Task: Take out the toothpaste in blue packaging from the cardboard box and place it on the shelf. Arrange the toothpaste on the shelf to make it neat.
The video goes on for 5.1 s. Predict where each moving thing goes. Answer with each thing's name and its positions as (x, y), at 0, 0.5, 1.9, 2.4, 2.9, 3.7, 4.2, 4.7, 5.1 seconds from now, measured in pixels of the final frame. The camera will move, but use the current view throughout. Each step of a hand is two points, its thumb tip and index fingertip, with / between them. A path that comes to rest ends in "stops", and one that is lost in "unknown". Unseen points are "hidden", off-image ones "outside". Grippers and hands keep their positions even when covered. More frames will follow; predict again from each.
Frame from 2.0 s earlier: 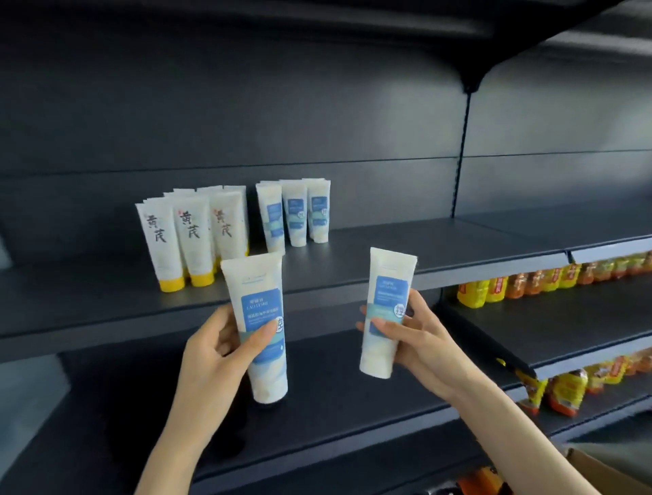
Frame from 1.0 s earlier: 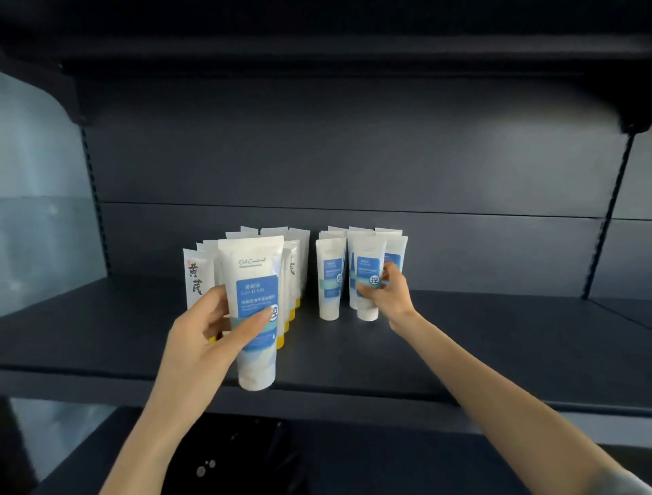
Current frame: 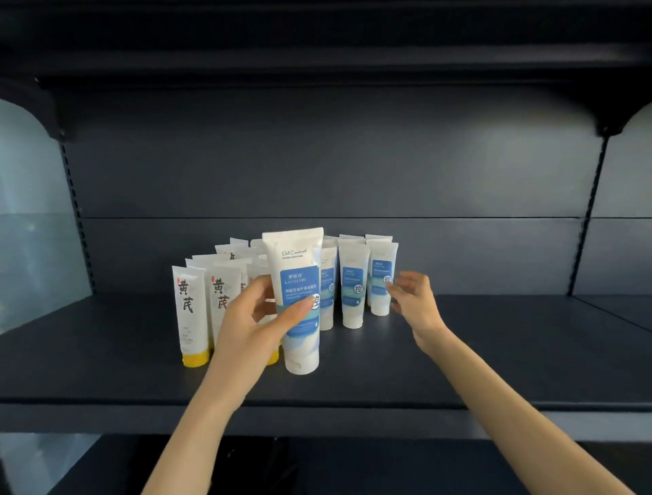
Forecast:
white tube with blue label: (298, 299) (382, 289) (382, 284) (382, 284) (372, 298) stops
left hand: (310, 303)/(303, 282) (393, 296)/(377, 270) (219, 390)/(206, 337) (214, 400)/(206, 341) (176, 388)/(166, 325) (165, 215)/(171, 204) (230, 222)/(233, 220) (237, 241)/(241, 235) (235, 242)/(232, 241)
right hand: (386, 282)/(397, 273) (369, 343)/(389, 278) (372, 303)/(389, 285) (375, 304)/(394, 293) (367, 324)/(400, 306) (279, 186)/(280, 182) (264, 204)/(266, 209) (267, 241)/(269, 236) (269, 239)/(273, 239)

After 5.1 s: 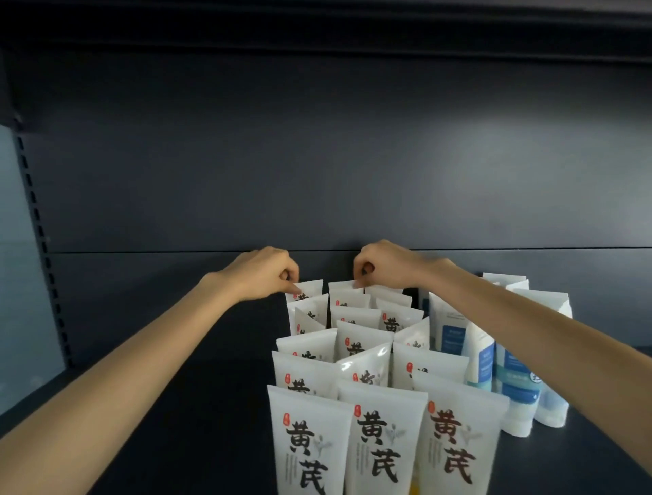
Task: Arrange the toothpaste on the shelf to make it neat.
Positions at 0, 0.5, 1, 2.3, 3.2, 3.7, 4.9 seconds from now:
left hand: (303, 287)/(295, 285) (303, 280)/(298, 284) (317, 280)/(313, 280) (335, 282)/(330, 282) (307, 308)/(306, 305) (302, 297)/(300, 297) (336, 295)/(335, 288)
right hand: (351, 281)/(353, 279) (345, 283)/(352, 279) (366, 276)/(375, 275) (396, 287)/(402, 287) (349, 297)/(356, 296) (348, 300)/(358, 293) (380, 287)/(384, 289)

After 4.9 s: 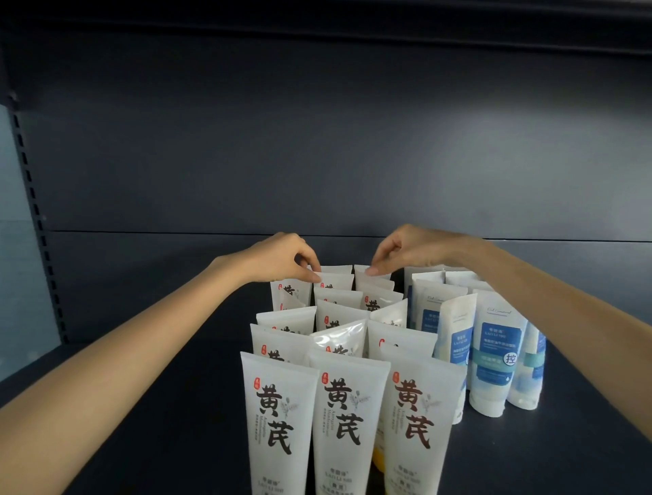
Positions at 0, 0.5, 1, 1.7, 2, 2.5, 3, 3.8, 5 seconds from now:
left hand: (321, 279)/(322, 273) (325, 280)/(321, 279) (326, 281)/(319, 279) (330, 279)/(323, 277) (327, 280)/(321, 275) (287, 292)/(289, 290) (284, 293)/(282, 291) (282, 281)/(278, 282) (303, 285)/(302, 286)
right hand: (364, 272)/(368, 274) (380, 285)/(382, 283) (379, 283)/(391, 280) (379, 280)/(389, 279) (373, 272)/(380, 271) (337, 291)/(341, 293) (336, 297)/(349, 296) (336, 291)/(349, 290) (380, 291)/(392, 290)

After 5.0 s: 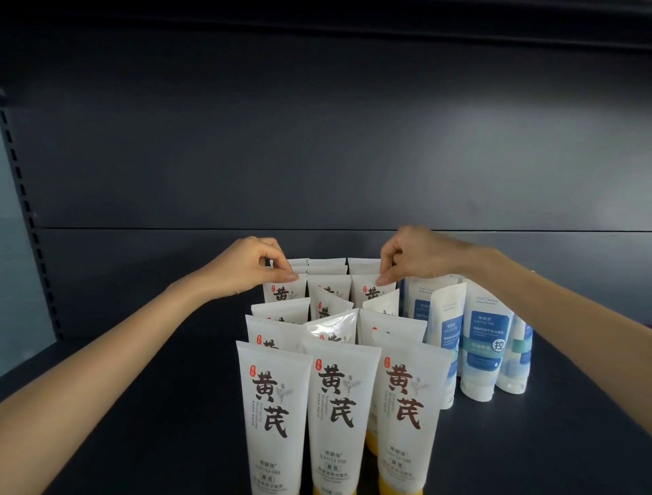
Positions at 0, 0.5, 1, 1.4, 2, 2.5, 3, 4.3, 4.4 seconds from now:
left hand: (297, 278)/(295, 279) (297, 279)/(297, 278) (299, 273)/(293, 275) (288, 311)/(276, 310) (289, 293)/(281, 293) (285, 295)/(280, 293) (294, 289)/(293, 287) (323, 289)/(316, 290) (322, 291)/(317, 290)
right hand: (373, 282)/(384, 281) (370, 278)/(375, 277) (341, 272)/(350, 280) (333, 295)/(329, 294) (327, 293)/(338, 295) (328, 292)/(339, 293) (344, 275)/(350, 277) (386, 292)/(400, 292) (385, 293)/(398, 293)

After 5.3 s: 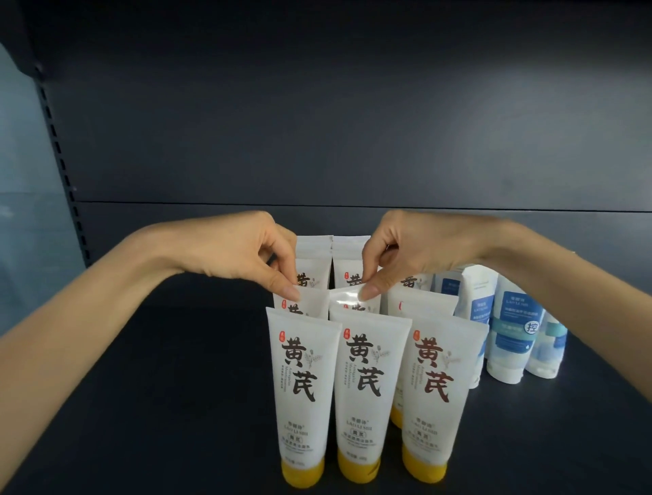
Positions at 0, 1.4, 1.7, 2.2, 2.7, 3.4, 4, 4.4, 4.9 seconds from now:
white tube with yellow cap: (304, 395) (304, 395) (304, 395) (304, 395) (304, 395) (304, 395) (306, 395) (303, 386) (297, 354)
white tube with yellow cap: (365, 393) (365, 393) (365, 393) (365, 393) (365, 393) (365, 393) (369, 394) (368, 390) (364, 352)
white tube with yellow cap: (304, 303) (298, 294) (302, 290) stops
white tube with yellow cap: (356, 301) (355, 291) (355, 292) (363, 292) (363, 291) (364, 291) (358, 284) stops
left hand: (305, 300)/(300, 299) (316, 269)/(312, 270) (358, 279)/(349, 276) (368, 274)/(359, 278) (367, 272)/(358, 274) (369, 277)/(361, 276) (302, 335)/(306, 331) (301, 331)/(298, 325) (297, 303)/(295, 301)
right hand: (354, 294)/(359, 296) (370, 264)/(378, 270) (421, 288)/(416, 295) (431, 303)/(438, 313) (418, 278)/(427, 282) (427, 282)/(425, 286) (370, 332)/(364, 330) (361, 329)/(382, 334) (363, 299)/(390, 307)

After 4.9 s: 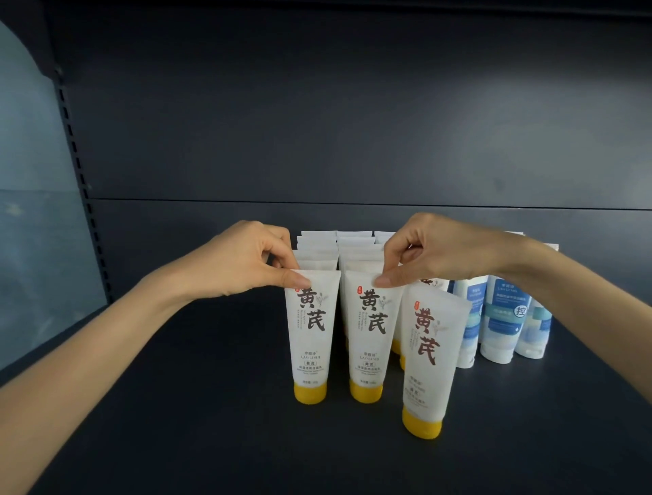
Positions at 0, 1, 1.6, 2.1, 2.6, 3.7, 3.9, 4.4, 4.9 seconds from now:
white tube with yellow cap: (370, 335) (370, 338) (370, 337) (373, 337) (378, 336) (374, 319) stops
white tube with yellow cap: (430, 359) (432, 358) (433, 350) (435, 336) (433, 335) (424, 326) stops
left hand: (315, 286)/(310, 286) (378, 280)/(373, 278) (382, 280)/(369, 280) (388, 276)/(376, 277) (387, 278)/(375, 279) (437, 197)/(428, 200) (447, 213)/(443, 211) (443, 234)/(432, 235) (439, 235)/(427, 233)
right hand: (371, 284)/(395, 291) (445, 308)/(426, 299) (452, 294)/(470, 295) (454, 278)/(452, 282) (459, 282)/(456, 286) (497, 199)/(495, 201) (482, 215)/(482, 215) (476, 238)/(475, 237) (479, 236)/(479, 234)

